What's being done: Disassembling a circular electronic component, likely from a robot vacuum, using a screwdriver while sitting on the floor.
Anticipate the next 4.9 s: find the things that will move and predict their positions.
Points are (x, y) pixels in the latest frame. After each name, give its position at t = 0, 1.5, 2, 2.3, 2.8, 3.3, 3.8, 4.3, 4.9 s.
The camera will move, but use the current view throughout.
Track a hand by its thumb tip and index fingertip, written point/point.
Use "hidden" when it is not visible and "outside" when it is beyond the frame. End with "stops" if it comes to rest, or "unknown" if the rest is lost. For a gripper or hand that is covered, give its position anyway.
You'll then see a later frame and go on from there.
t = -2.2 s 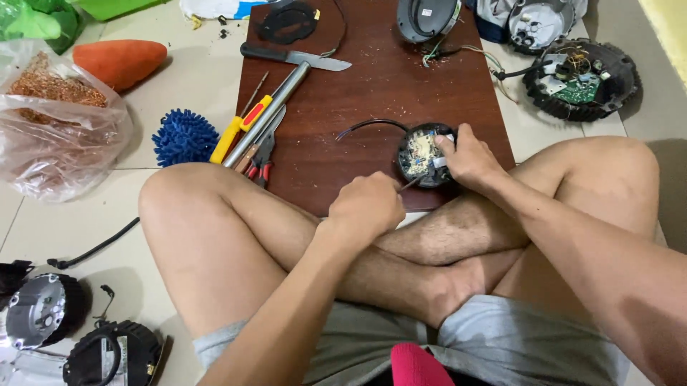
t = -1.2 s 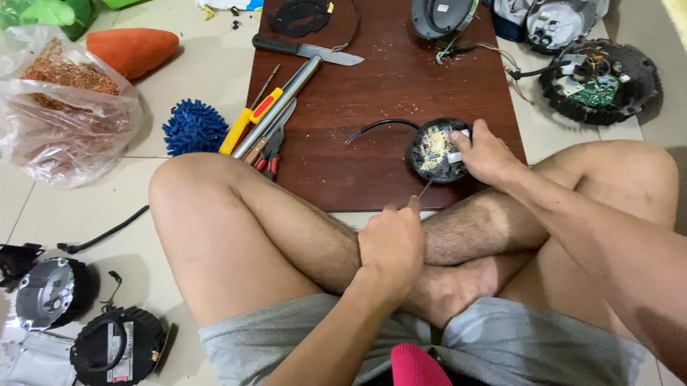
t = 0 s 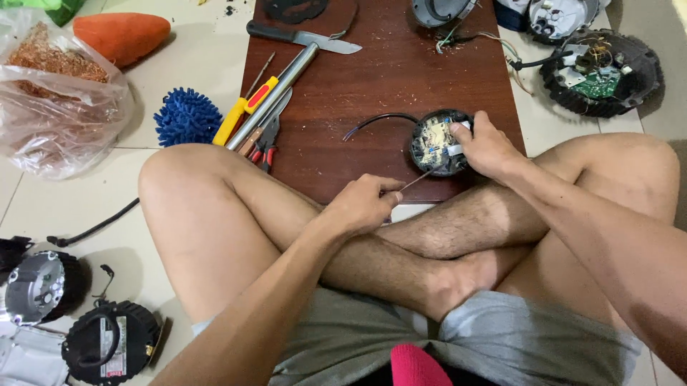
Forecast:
round black electronic component with cable: (442, 144) (440, 145) (457, 134) (446, 135) (447, 130) (445, 131) (444, 128) (456, 116) (444, 132)
thin flathead screwdriver: (404, 188) (427, 196) (432, 183) (415, 166) (429, 188) (430, 187) (421, 190) (413, 170) (400, 171)
left hand: (395, 197)/(402, 191) (423, 221)/(426, 210) (427, 199)/(426, 192) (415, 174)/(416, 168) (417, 199)/(427, 191) (415, 201)/(423, 194) (409, 203)/(413, 196) (403, 182)/(407, 176) (386, 185)/(391, 190)
right hand: (454, 125)/(473, 124) (452, 128)/(476, 125) (464, 117)/(479, 129) (465, 121)/(472, 135) (463, 114)/(477, 118) (460, 115)/(469, 116) (460, 114)/(472, 111) (460, 131)/(481, 118) (450, 132)/(474, 113)

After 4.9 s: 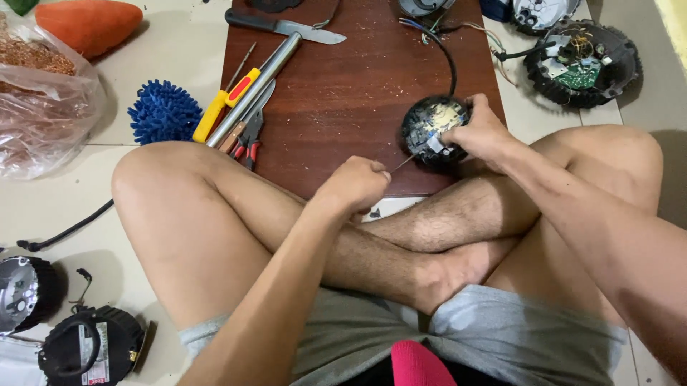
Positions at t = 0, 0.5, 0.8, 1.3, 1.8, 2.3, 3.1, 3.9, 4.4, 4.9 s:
round black electronic component with cable: (437, 130) (439, 132) (445, 128) (445, 132) (436, 143) (445, 144) (454, 144) (451, 141) stops
thin flathead screwdriver: (393, 170) (407, 169) (416, 168) (411, 176) (412, 179) (414, 181) hidden (407, 174) (420, 172) (399, 176)
left hand: (379, 184)/(384, 190) (406, 169)/(406, 172) (417, 192)/(418, 190) (410, 200)/(408, 187) (405, 195)/(409, 195) (404, 205)/(405, 200) (443, 192)/(441, 191) (401, 189)/(403, 184) (408, 200)/(410, 195) (398, 189)/(398, 180)
right hand: (443, 130)/(466, 110) (430, 140)/(461, 123) (442, 133)/(469, 124) (442, 136)/(469, 129) (438, 147)/(451, 115) (450, 148)/(462, 117) (456, 153)/(470, 127) (454, 147)/(469, 121) stops

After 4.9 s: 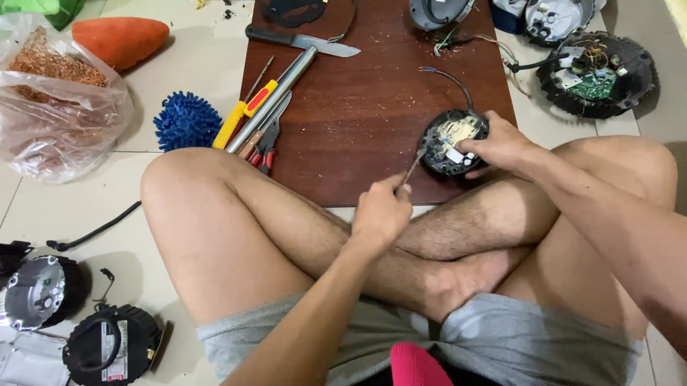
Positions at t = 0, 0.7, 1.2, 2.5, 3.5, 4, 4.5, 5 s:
round black electronic component with cable: (455, 144) (441, 142) (440, 144) (447, 141) (455, 131) (446, 56) (470, 54) (518, 93)
thin flathead screwdriver: (407, 178) (398, 161) (401, 160) (421, 172) (407, 176) (395, 164) (393, 171) (383, 185)
left hand: (406, 190)/(406, 182) (393, 177)/(393, 171) (395, 179)/(393, 172) (414, 204)/(416, 207) (398, 185)/(402, 177) (386, 176)/(391, 170) (389, 181)/(393, 175) (364, 196)/(372, 186)
right hand: (457, 150)/(476, 126) (439, 140)/(448, 136) (440, 131)/(450, 126) (446, 143)/(457, 113) (459, 135)/(479, 116) (458, 79)/(472, 34) (480, 79)/(504, 36) (523, 101)/(546, 92)

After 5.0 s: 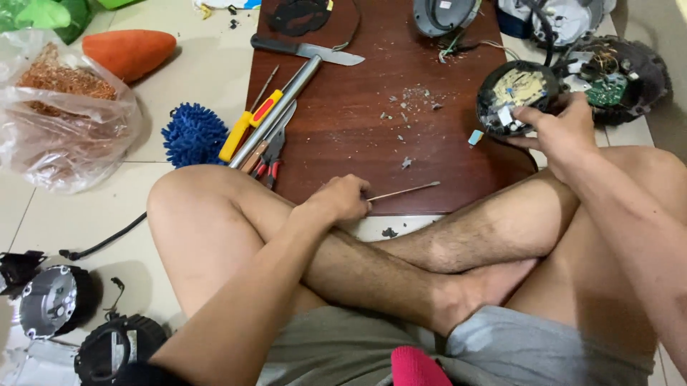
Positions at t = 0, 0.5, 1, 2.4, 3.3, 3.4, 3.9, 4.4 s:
round black electronic component with cable: (517, 100) (512, 101) (452, 138) (461, 143) (434, 152) (433, 154) (433, 159) (438, 161)
thin flathead screwdriver: (381, 196) (371, 181) (276, 110) (390, 186) (401, 189) (399, 188) (392, 194) (384, 200)
left hand: (362, 208)/(370, 197) (342, 188)/(359, 183) (278, 139)/(275, 139) (395, 212)/(385, 194) (386, 224)/(388, 213) (385, 227)/(386, 213) (386, 206)/(392, 209) (373, 207)/(374, 201)
right hand: (522, 109)/(546, 98) (518, 108)/(541, 97) (470, 132)/(461, 136) (474, 130)/(492, 126) (437, 150)/(456, 125) (434, 151)/(452, 124) (434, 161)/(445, 133) (439, 162)/(447, 132)

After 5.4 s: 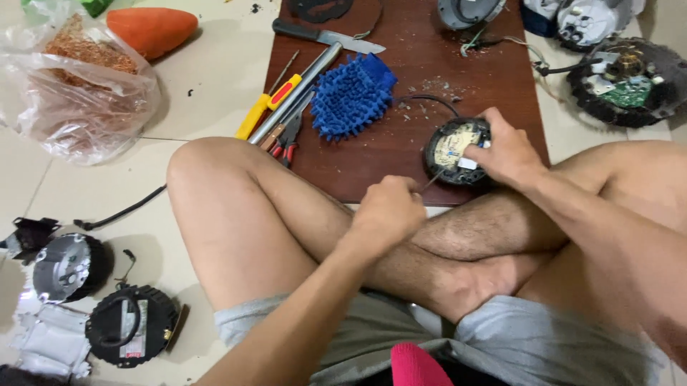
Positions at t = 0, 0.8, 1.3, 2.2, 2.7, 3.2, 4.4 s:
left hand: (414, 199)/(417, 195) (404, 191)/(408, 191) (428, 208)/(433, 213) (399, 203)/(403, 208) (416, 200)/(416, 196) (411, 192)/(403, 185) (439, 207)/(437, 203)
right hand: (463, 153)/(472, 125) (466, 148)/(470, 121) (460, 156)/(464, 128) (459, 155)/(468, 127) (459, 150)/(473, 126) (453, 156)/(463, 128) (479, 142)/(498, 118)

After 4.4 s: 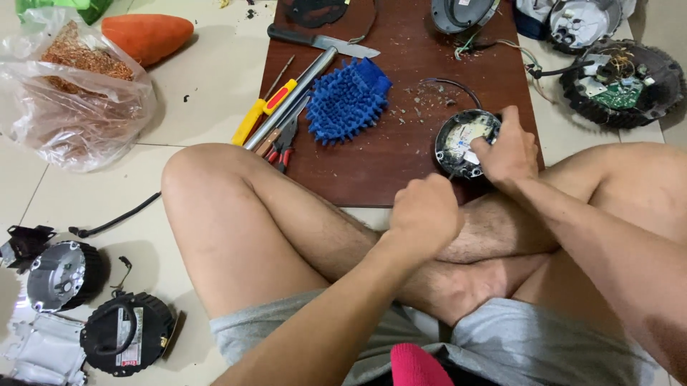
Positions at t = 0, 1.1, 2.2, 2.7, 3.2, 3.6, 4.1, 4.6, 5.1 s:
thin flathead screwdriver: hidden (456, 179) (439, 186) (448, 188) (449, 188) (448, 189) (433, 181) (432, 191) (411, 186)
left hand: (437, 207)/(435, 203) (453, 207)/(449, 199) (437, 196)/(436, 220) (446, 200)/(443, 216) (446, 201)/(444, 215) (446, 200)/(442, 212) (423, 191)/(414, 201) (426, 205)/(421, 205) (408, 202)/(411, 196)
right hand: (478, 142)/(496, 119) (490, 136)/(511, 120) (485, 106)/(502, 116) (491, 107)/(506, 118) (492, 105)/(503, 117) (492, 106)/(502, 117) (490, 105)/(510, 112) (473, 108)/(483, 120) (464, 135)/(484, 118)

